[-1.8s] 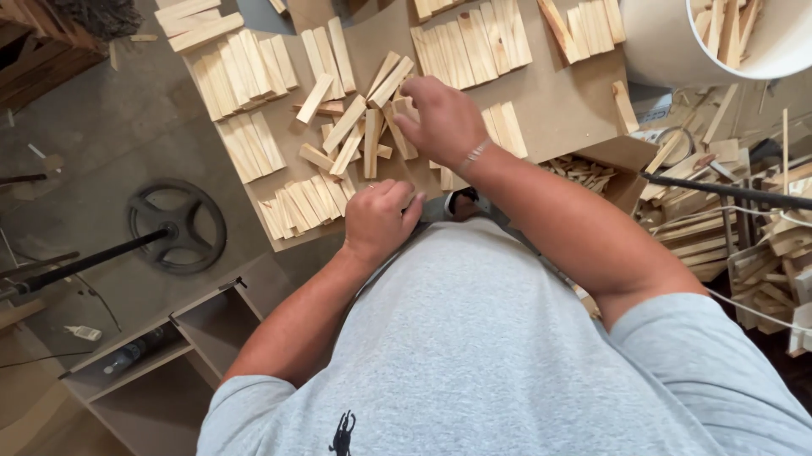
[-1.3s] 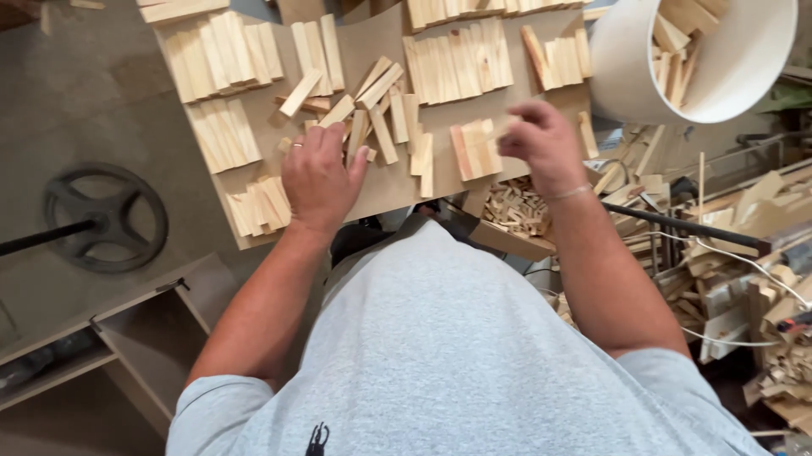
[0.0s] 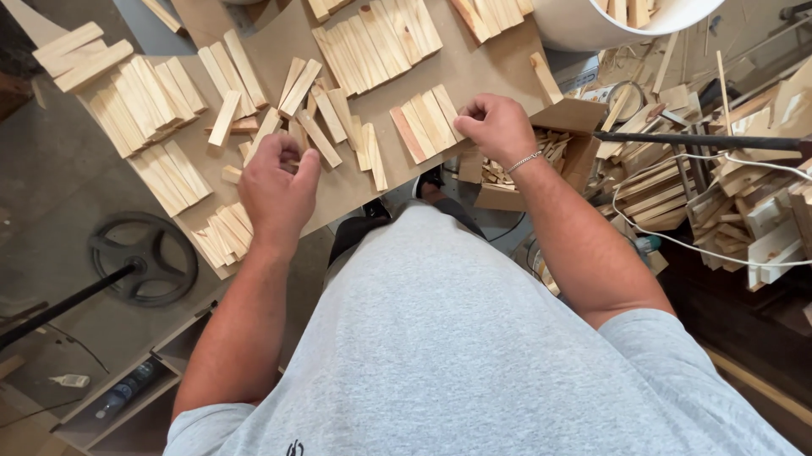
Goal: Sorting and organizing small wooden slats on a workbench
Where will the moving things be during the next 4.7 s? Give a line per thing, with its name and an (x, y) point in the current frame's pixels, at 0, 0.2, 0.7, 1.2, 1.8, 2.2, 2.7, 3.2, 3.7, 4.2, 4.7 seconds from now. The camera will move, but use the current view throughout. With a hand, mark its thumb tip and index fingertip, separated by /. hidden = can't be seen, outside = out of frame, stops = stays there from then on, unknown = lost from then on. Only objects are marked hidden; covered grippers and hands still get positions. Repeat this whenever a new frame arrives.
pale wooden slat: (318, 138) (329, 153) (374, 151) (452, 98) (466, 104) (458, 106) (457, 101) (456, 94) (470, 72) (450, 41) (429, 7)
left hand: (315, 156)/(302, 155) (317, 155)/(323, 145) (365, 153)/(374, 135) (371, 142)/(375, 128) (335, 175)/(340, 170) (330, 179)/(335, 174) (319, 180)/(323, 174) (305, 178)/(309, 171) (280, 189)/(286, 183) (276, 193)/(282, 187) (275, 195)/(280, 188)
right hand: (458, 125)/(461, 124) (457, 128)/(461, 127) (392, 179)/(391, 167) (478, 121)/(473, 114) (476, 124)/(480, 126) (475, 117)/(471, 118) (471, 128)/(476, 112) (465, 122)/(471, 101) (480, 100)/(488, 89) (449, 37)/(447, 25) (446, 36)/(437, 26)

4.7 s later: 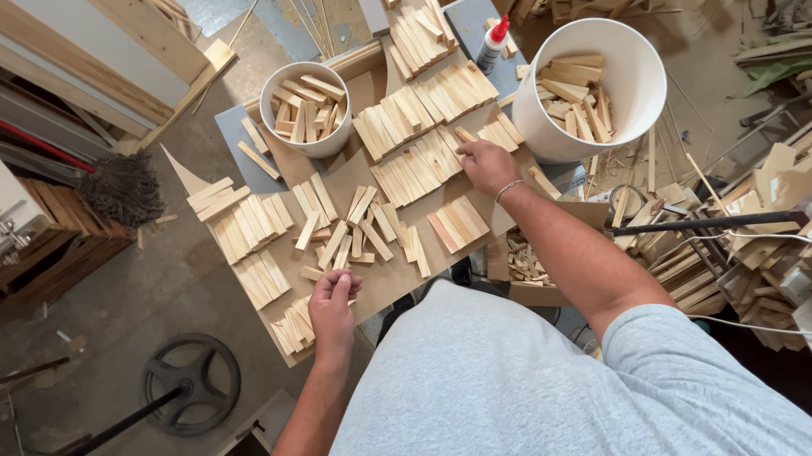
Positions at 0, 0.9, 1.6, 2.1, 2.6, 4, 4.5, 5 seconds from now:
pale wooden slat: (395, 222) (392, 217) (496, 190) (478, 207) (471, 195) hidden hidden hidden
reddish wooden slat: (443, 233) (443, 233) (443, 233) (443, 233) (443, 233) (465, 230) (450, 231) (445, 222)
short yellowish wooden slat: (409, 244) (409, 244) (409, 244) (409, 244) (409, 244) (409, 244) (427, 239) (409, 257)
pale wooden slat: (420, 252) (420, 252) (420, 252) (420, 252) (420, 252) (420, 247) (441, 234) (436, 226)
left hand: (346, 278)/(349, 272) (383, 270)/(376, 257) (412, 276)/(403, 267) (431, 280)/(420, 266) (459, 253)/(454, 241) (434, 277)/(419, 251) (455, 259)/(448, 255) (431, 278)/(428, 275)
right hand: (465, 158)/(458, 154) (389, 226)/(400, 216) (492, 203)/(504, 194) (489, 214)/(484, 202) (458, 247)/(464, 200) (462, 255)/(462, 233) (464, 261)/(456, 240) (439, 261)/(445, 254)

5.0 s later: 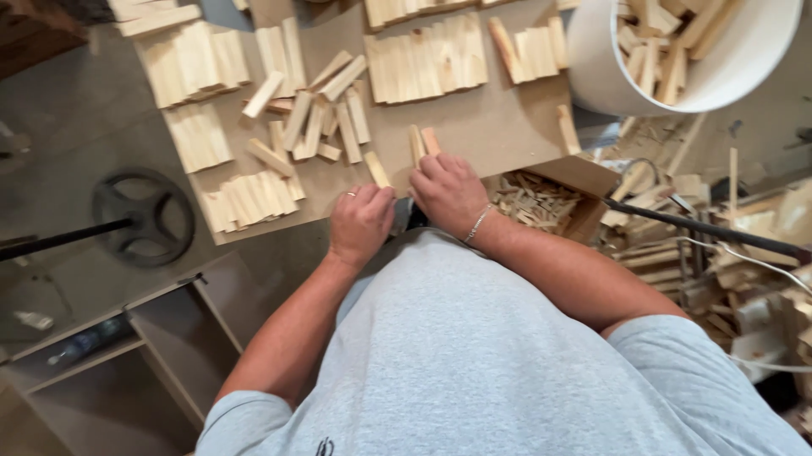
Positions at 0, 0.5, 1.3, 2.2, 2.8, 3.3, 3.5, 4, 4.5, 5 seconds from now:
reddish wooden slat: (431, 143) (426, 161) stops
pale wooden slat: (416, 146) (400, 153) (498, 135) (269, 200) (213, 123) (202, 130) (208, 131) (211, 130) (214, 130) (212, 124)
left hand: (394, 201)/(391, 197) (387, 199)/(392, 196) (385, 197)/(390, 189) (255, 196)/(266, 185) (190, 181)/(156, 149) (191, 180)/(164, 153) (186, 182)/(163, 156) (188, 182)/(166, 156) (187, 184)/(160, 153) (201, 180)/(187, 156)
right hand: (408, 187)/(418, 181) (411, 188)/(414, 173) (500, 164)/(512, 151) (280, 230)/(292, 222) (204, 150)/(222, 141) (195, 152)/(200, 149) (204, 166)/(204, 147) (213, 172)/(201, 140) (210, 156)/(208, 135) (205, 157)/(214, 137)

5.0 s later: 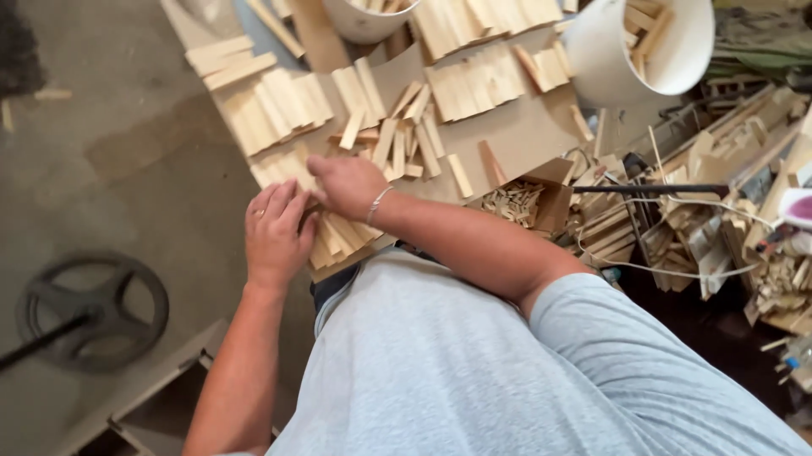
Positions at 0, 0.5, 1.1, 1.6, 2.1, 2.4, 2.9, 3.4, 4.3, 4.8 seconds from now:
pale wooden slat: (304, 162) (334, 163) (518, 69) (514, 69) (523, 65) (525, 62) (525, 62) (525, 62) (520, 61) hidden
small bunch of pale wooden slats: hidden hidden hidden hidden hidden (515, 65) (515, 65) (515, 65) (513, 65) (527, 77)
left hand: (316, 215)/(308, 193) (321, 212)/(312, 194) (313, 212)/(307, 204) (326, 208)/(321, 201) (326, 214)/(320, 207) (349, 210)/(343, 206) (476, 144)/(466, 128) (472, 123)/(464, 96) (464, 126)/(458, 105) (463, 126)/(457, 108)
right hand: (312, 193)/(315, 174) (360, 197)/(357, 180) (537, 84)/(534, 84) (538, 74)/(530, 77) (551, 67)/(543, 70) (510, 112)/(507, 104) (533, 103)/(538, 88) (530, 102)/(528, 78) (516, 104)/(521, 88) (534, 109)/(543, 96)

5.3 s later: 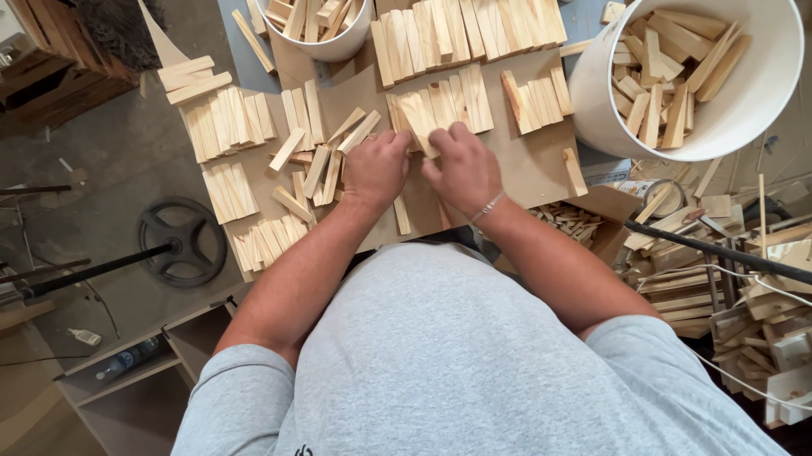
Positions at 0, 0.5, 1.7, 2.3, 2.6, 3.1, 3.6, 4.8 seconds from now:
reddish wooden slat: (445, 215) (445, 215) hidden (440, 189) (451, 191) (437, 186) (430, 192) (422, 206)
small bunch of pale wooden slats: (419, 122) (403, 116) stops
pale wooden slat: (359, 132) (359, 132) (389, 167) (472, 194) (467, 194) (449, 193) (450, 195) (462, 200)
left hand: (405, 153)/(406, 147) (396, 164)/(389, 160) (276, 203)/(279, 205) (440, 225)/(442, 219) (454, 218)/(454, 208) (448, 222)/(439, 215) (428, 227)/(427, 216) (425, 202)/(422, 182)
right hand: (424, 163)/(431, 145) (403, 149)/(416, 136) (363, 163)/(355, 157) (470, 220)/(491, 217) (472, 223)/(477, 210) (455, 217)/(461, 200) (456, 217)/(466, 188) (462, 211)/(469, 196)

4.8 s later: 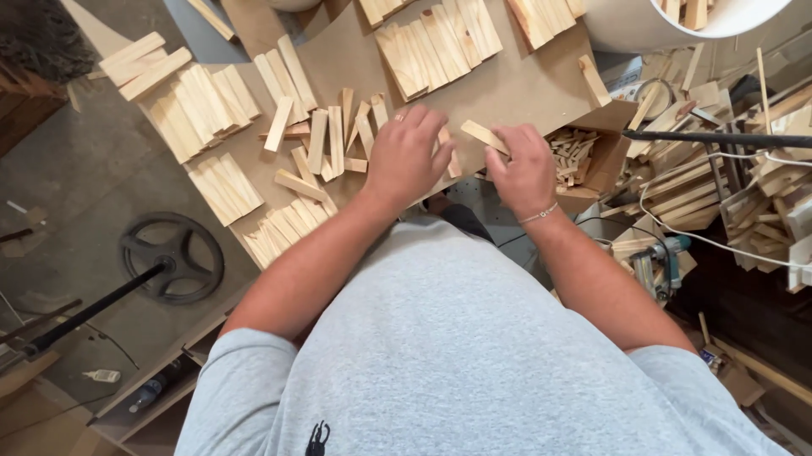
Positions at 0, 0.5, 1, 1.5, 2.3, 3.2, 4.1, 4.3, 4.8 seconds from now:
reddish wooden slat: (449, 152) (446, 142) (443, 135) (443, 136) (443, 136) (446, 140) hidden hidden (435, 134)
short yellowish wooden slat: (417, 157) (417, 157) (417, 157) (417, 157) (417, 157) (412, 162) (503, 151) (512, 146) (408, 154)
pale wooden slat: (486, 137) (459, 149) (463, 143) (603, 75) (605, 75) (598, 77) stops
left hand: (452, 146)/(444, 124) (461, 175)/(449, 167) (454, 180)/(445, 167) (551, 151)/(554, 128) (602, 113)/(612, 80) (378, 180)/(376, 183) (490, 120)/(493, 126) (508, 114)/(508, 110) (413, 174)/(414, 177)
right hand: (489, 148)/(493, 130) (476, 158)/(466, 150) (467, 165)/(474, 159) (611, 94)/(621, 87) (614, 94)/(615, 88) (417, 184)/(439, 182) (550, 149)/(521, 153) (534, 159)/(532, 157) (420, 201)/(421, 183)

